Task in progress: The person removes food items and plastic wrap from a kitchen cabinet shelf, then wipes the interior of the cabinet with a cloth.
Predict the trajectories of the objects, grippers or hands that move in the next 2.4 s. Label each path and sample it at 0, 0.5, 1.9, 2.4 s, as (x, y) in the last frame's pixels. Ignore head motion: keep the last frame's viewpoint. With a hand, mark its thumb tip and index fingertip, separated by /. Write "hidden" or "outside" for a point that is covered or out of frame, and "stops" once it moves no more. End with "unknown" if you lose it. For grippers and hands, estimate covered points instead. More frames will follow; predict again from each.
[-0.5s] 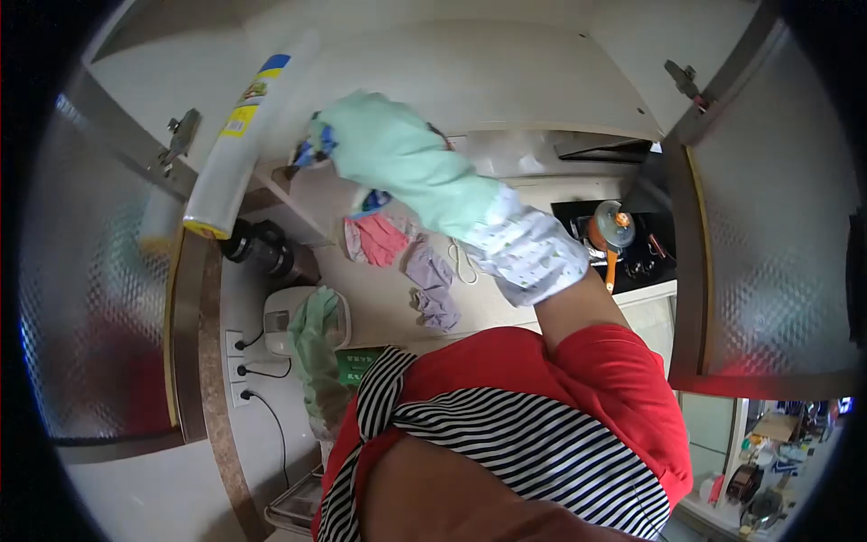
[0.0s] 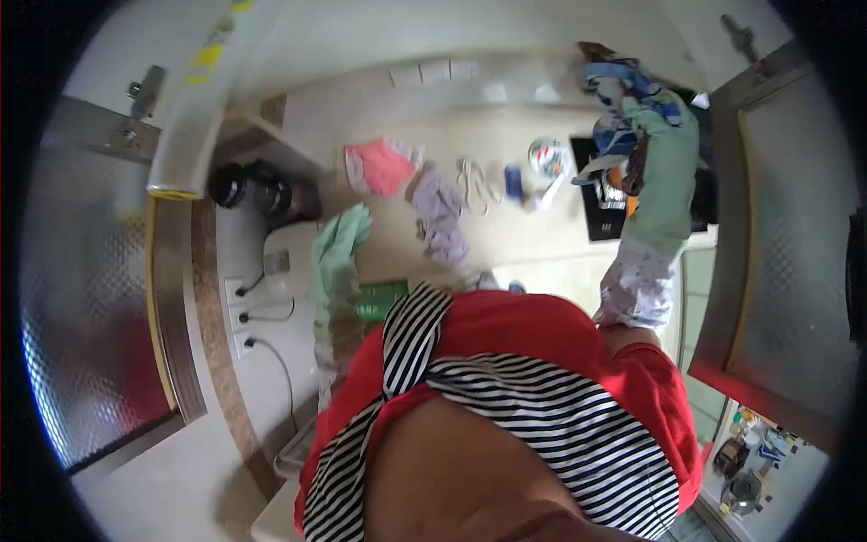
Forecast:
blue patterned cloth: (616, 98) (533, 211) (534, 249) (534, 247)
left hand: (352, 224)/(360, 212) (387, 251)/(391, 250) (442, 340)/(441, 338) (412, 294)/(409, 290)
right hand: (626, 100)/(633, 83) (540, 206)/(534, 208) (536, 244)/(536, 240) (537, 243)/(536, 239)

